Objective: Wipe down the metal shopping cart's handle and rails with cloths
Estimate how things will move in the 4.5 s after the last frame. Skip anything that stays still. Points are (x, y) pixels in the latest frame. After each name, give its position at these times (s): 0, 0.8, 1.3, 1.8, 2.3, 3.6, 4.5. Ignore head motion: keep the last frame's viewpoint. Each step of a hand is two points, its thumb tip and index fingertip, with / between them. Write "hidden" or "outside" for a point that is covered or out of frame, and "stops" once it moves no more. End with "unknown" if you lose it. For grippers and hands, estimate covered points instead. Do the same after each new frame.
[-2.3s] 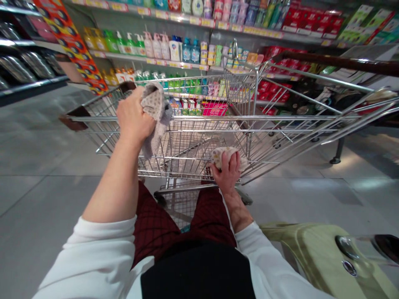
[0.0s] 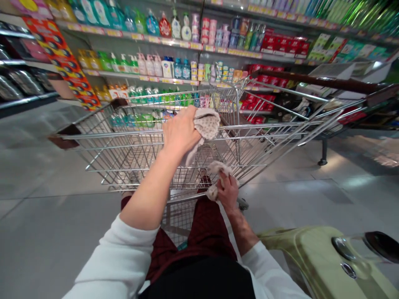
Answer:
cream patterned cloth: (218, 174) (241, 166) (239, 163) (223, 175) (218, 185) (263, 144) (250, 171)
grey dotted cloth: (205, 127) (184, 129) (185, 128) (185, 128) (185, 129) (178, 130) (179, 130)
left hand: (205, 121)/(199, 114) (186, 120)/(181, 116) (188, 119)/(181, 117) (189, 119)/(181, 115) (188, 120)/(180, 115) (184, 122)/(177, 112) (183, 122)/(175, 115)
right hand: (219, 180)/(217, 173) (242, 170)/(236, 162) (224, 165)/(224, 157) (215, 185)/(211, 177) (221, 181)/(222, 174) (259, 153)/(267, 140) (255, 175)/(261, 164)

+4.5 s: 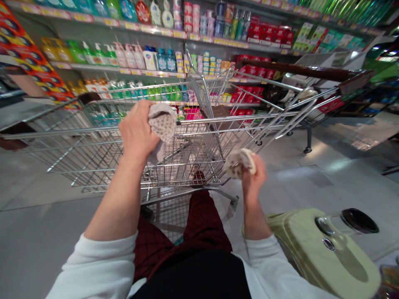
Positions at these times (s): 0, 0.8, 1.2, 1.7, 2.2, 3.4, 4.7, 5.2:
cream patterned cloth: (239, 164) (227, 175) (220, 182) (243, 127) (215, 159) (219, 137) (200, 129) (203, 131)
grey dotted cloth: (162, 125) (161, 124) (163, 126) (164, 127) (164, 126) (165, 127) (166, 128) (154, 153)
metal shopping cart: (177, 138) (176, 140) (176, 140) (176, 140) (176, 140) (176, 140) (180, 141) (185, 138)
left hand: (165, 116)/(157, 110) (164, 116)/(158, 110) (166, 117)/(158, 110) (164, 117)/(158, 112) (164, 118)/(159, 112) (162, 118)/(158, 112) (164, 118)/(158, 113) (154, 150)/(150, 145)
right hand: (245, 167)/(249, 156) (222, 182)/(219, 175) (224, 184)/(218, 177) (222, 138)/(231, 122) (208, 164)/(204, 161) (212, 148)/(207, 135) (201, 141)/(190, 130) (196, 114)/(189, 110)

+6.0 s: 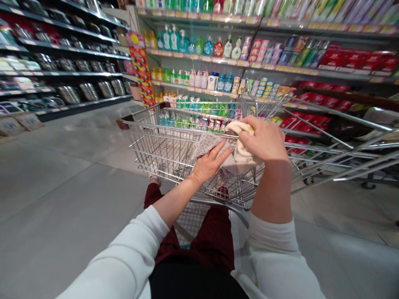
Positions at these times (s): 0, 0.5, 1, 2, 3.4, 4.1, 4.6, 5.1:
cream patterned cloth: (243, 145) (244, 145) (245, 146) (246, 145) (273, 149) stops
grey dotted cloth: (209, 148) (205, 174) (204, 155) (193, 162) (205, 171) (196, 154) (186, 164) (181, 151)
left hand: (216, 160)/(230, 150) (207, 181)/(217, 175) (209, 163)/(216, 152) (198, 168)/(201, 157) (205, 176)/(211, 170) (199, 164)/(204, 153) (194, 173)/(196, 162) (192, 160)/(191, 151)
right hand: (244, 132)/(238, 126) (244, 133)/(239, 127) (245, 133)/(239, 127) (247, 134)/(241, 127) (274, 139)/(271, 132) stops

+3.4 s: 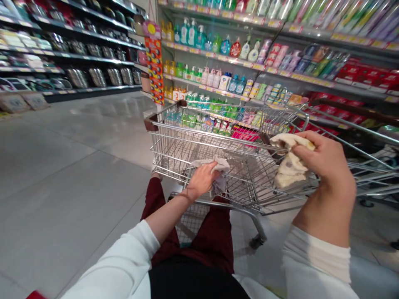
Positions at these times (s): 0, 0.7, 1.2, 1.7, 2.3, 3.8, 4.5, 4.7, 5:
cream patterned cloth: (291, 158) (292, 159) (294, 158) (293, 157) (231, 146) (224, 143) stops
grey dotted cloth: (214, 172) (208, 153) (197, 163) (193, 149) (198, 151) (189, 150) (175, 144) (176, 138) (176, 153)
metal shopping cart: (240, 158) (244, 157) (244, 158) (244, 157) (249, 157) (244, 157) stops
left hand: (215, 176)/(220, 171) (210, 164)/(217, 153) (204, 172)/(207, 161) (204, 159)/(203, 150) (206, 156)/(204, 150) (192, 145)/(186, 132) (180, 145)/(175, 137) (181, 139)/(174, 127) (180, 156)/(176, 145)
right hand: (295, 148)/(290, 140) (296, 151)/(291, 142) (297, 151)/(293, 143) (296, 151)/(292, 142) (230, 135)/(228, 131) (220, 130)/(220, 134) stops

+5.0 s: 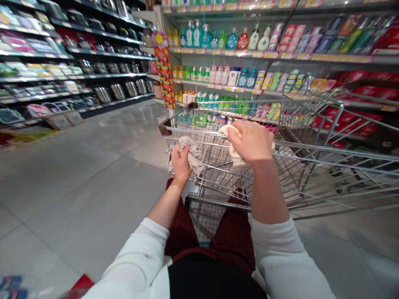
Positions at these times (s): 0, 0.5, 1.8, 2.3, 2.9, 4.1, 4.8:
cream patterned cloth: (235, 142) (234, 141) (235, 142) (233, 140) (234, 136) stops
grey dotted cloth: (188, 154) (167, 135) (172, 156) (174, 167) (183, 168) (194, 167) (194, 177)
metal shopping cart: (259, 154) (258, 154) (260, 155) (252, 151) (238, 148) stops
left hand: (192, 157)/(188, 146) (178, 140)/(167, 129) (173, 156)/(168, 148) (182, 168)/(181, 169) (185, 166)/(177, 156) (196, 172)/(190, 161) (201, 178)/(201, 171)

